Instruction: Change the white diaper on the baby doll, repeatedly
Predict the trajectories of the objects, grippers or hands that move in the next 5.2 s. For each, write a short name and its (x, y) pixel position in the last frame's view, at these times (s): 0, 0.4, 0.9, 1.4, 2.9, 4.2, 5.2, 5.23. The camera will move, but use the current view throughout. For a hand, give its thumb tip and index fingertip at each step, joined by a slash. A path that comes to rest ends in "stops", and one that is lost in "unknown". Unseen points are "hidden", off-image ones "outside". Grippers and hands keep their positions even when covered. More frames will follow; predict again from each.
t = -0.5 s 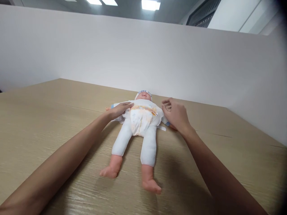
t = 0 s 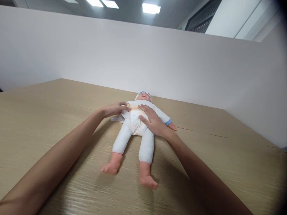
left hand: (132, 108)/(132, 109) (135, 101)/(135, 99) (141, 112)/(147, 111) (151, 113)/(153, 112) (153, 122)/(151, 110) (154, 117)/(150, 108) (119, 119)/(114, 118) (119, 118)/(114, 118)
right hand: (140, 116)/(138, 105) (140, 116)/(138, 105) (160, 122)/(160, 121) (159, 128)/(165, 129) unknown

